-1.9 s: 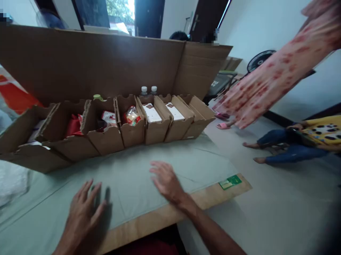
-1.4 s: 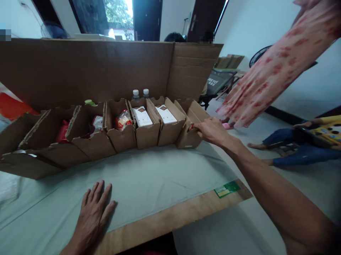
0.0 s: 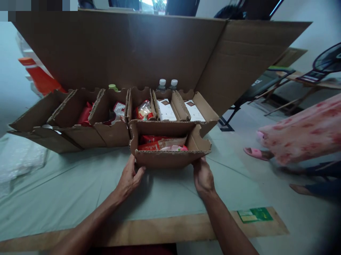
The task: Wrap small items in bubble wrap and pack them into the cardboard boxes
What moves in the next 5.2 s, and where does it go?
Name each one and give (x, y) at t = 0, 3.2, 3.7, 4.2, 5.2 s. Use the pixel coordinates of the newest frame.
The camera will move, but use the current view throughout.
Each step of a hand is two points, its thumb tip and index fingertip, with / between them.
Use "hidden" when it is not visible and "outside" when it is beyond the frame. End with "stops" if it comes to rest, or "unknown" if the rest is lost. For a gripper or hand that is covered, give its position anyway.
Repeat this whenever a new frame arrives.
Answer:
cardboard box with red and pink snack packets: (168, 146) (185, 146) stops
clear bubble wrap sheet: hidden (50, 200) (123, 183) (120, 182) (126, 185)
left hand: (144, 166)/(143, 156) (26, 219)/(41, 209) (103, 212)/(106, 189) (101, 211)/(108, 195) (112, 202)/(119, 194)
right hand: (199, 154)/(192, 146) (89, 202)/(86, 198) (132, 171)/(140, 159) (127, 201)/(121, 194) (133, 202)/(127, 195)

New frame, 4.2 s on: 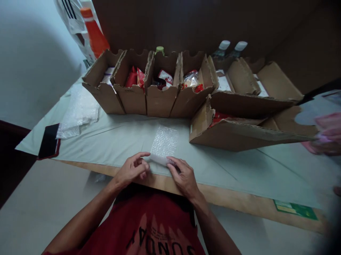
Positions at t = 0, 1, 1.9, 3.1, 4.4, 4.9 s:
cardboard box with red and pink snack packets: (248, 126) (248, 126) (248, 126) (254, 128) (250, 129) (201, 127)
clear bubble wrap sheet: (164, 147) (167, 151) (166, 156) (329, 124) (217, 131) (176, 131)
left hand: (152, 164)/(152, 155) (154, 161)/(159, 157) (154, 159)/(154, 152) (211, 135)/(224, 135) (216, 150)/(209, 124) (172, 154)/(163, 136)
right hand: (169, 163)/(163, 157) (174, 165)/(168, 159) (171, 164)/(167, 159) outside/(337, 112) (258, 148)/(259, 146) (217, 153)/(217, 146)

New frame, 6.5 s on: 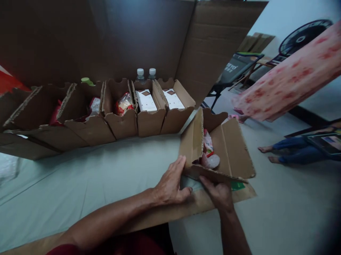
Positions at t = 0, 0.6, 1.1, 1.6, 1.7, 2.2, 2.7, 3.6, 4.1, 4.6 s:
cardboard box with red and pink snack packets: (213, 149) (204, 110) (202, 110) (197, 105) stops
cardboard box with white carton: (175, 106) (175, 106) (175, 106) (175, 106) (175, 105) (201, 152) (204, 161) (143, 132) (135, 134) (135, 134)
clear bubble wrap sheet: (213, 161) (204, 113) (201, 113) (200, 111) (199, 110) hidden hidden hidden hidden hidden
left hand: (190, 190)/(187, 156) (126, 177)/(130, 163) (119, 182)/(122, 171) (118, 183)/(121, 170) (118, 182)/(120, 171) (120, 182)/(122, 170) (167, 174)/(161, 147) (111, 178)/(100, 156) outside outside
right hand: (198, 174)/(198, 171) (201, 127)/(201, 121) (196, 125)/(199, 119) (183, 121)/(184, 108) (177, 118)/(175, 111) (231, 186)/(229, 173) (211, 182)/(214, 176) (154, 149)/(160, 140) unknown

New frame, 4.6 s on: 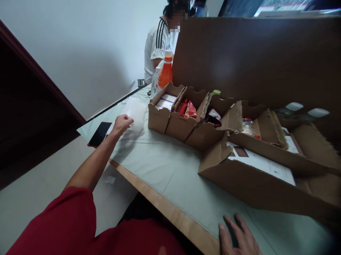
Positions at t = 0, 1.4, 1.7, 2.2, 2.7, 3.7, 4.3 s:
clear bubble wrap sheet: (135, 115) (164, 219) (168, 218) (172, 202) (171, 200) (171, 203) (166, 224)
left hand: (133, 122)/(129, 121) (151, 223)/(157, 217) (145, 220)/(154, 211) (159, 206)/(163, 190) (159, 216)/(164, 200) (161, 198)/(166, 190) (162, 239)/(165, 215)
right hand: (223, 226)/(224, 218) outside/(180, 238) (168, 237)/(165, 230) (178, 226)/(184, 205) (171, 225)/(165, 217) (174, 219)/(175, 205) (167, 236)/(164, 223)

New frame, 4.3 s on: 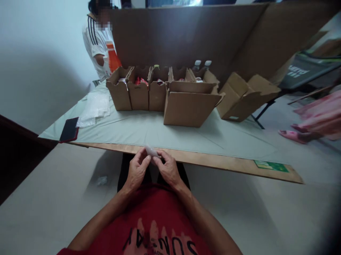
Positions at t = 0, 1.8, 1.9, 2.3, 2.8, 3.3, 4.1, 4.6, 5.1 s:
cardboard box with white carton: (191, 104) (191, 104) (196, 103) (194, 100) (196, 99) (193, 103) (201, 110) (195, 125) (240, 119)
clear bubble wrap sheet: (152, 152) (258, 81) (245, 86) (214, 99) (214, 100) (214, 101) (225, 118) (217, 139) (259, 136)
left hand: (150, 156)/(150, 148) (178, 99)/(181, 97) (178, 99)/(181, 98) (178, 96)/(183, 95) (179, 97)/(182, 94) (177, 113)/(167, 102) (177, 124)/(174, 114) (166, 136)/(157, 130) (212, 127)/(200, 113)
right hand: (155, 156)/(151, 153) (267, 83)/(270, 82) unknown

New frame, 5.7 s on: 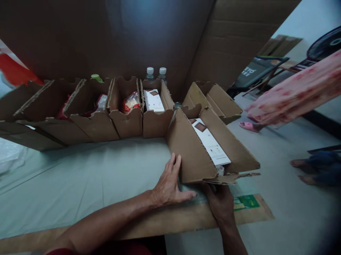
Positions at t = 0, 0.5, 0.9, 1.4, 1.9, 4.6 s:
cardboard box with white carton: (208, 147) (195, 130) (189, 114) (188, 108) stops
cardboard box with white carton: (156, 108) (156, 108) (156, 108) (156, 108) (156, 109) (127, 133)
left hand: (196, 195)/(179, 156) (176, 162)/(173, 142) (169, 142)/(168, 137) (160, 174)/(165, 166) (126, 196)/(134, 189) (104, 164)/(90, 141)
right hand: (202, 179)/(207, 172) (196, 158)/(196, 158) (187, 142)/(186, 144) (184, 142)/(184, 135) (155, 120)/(154, 115) unknown

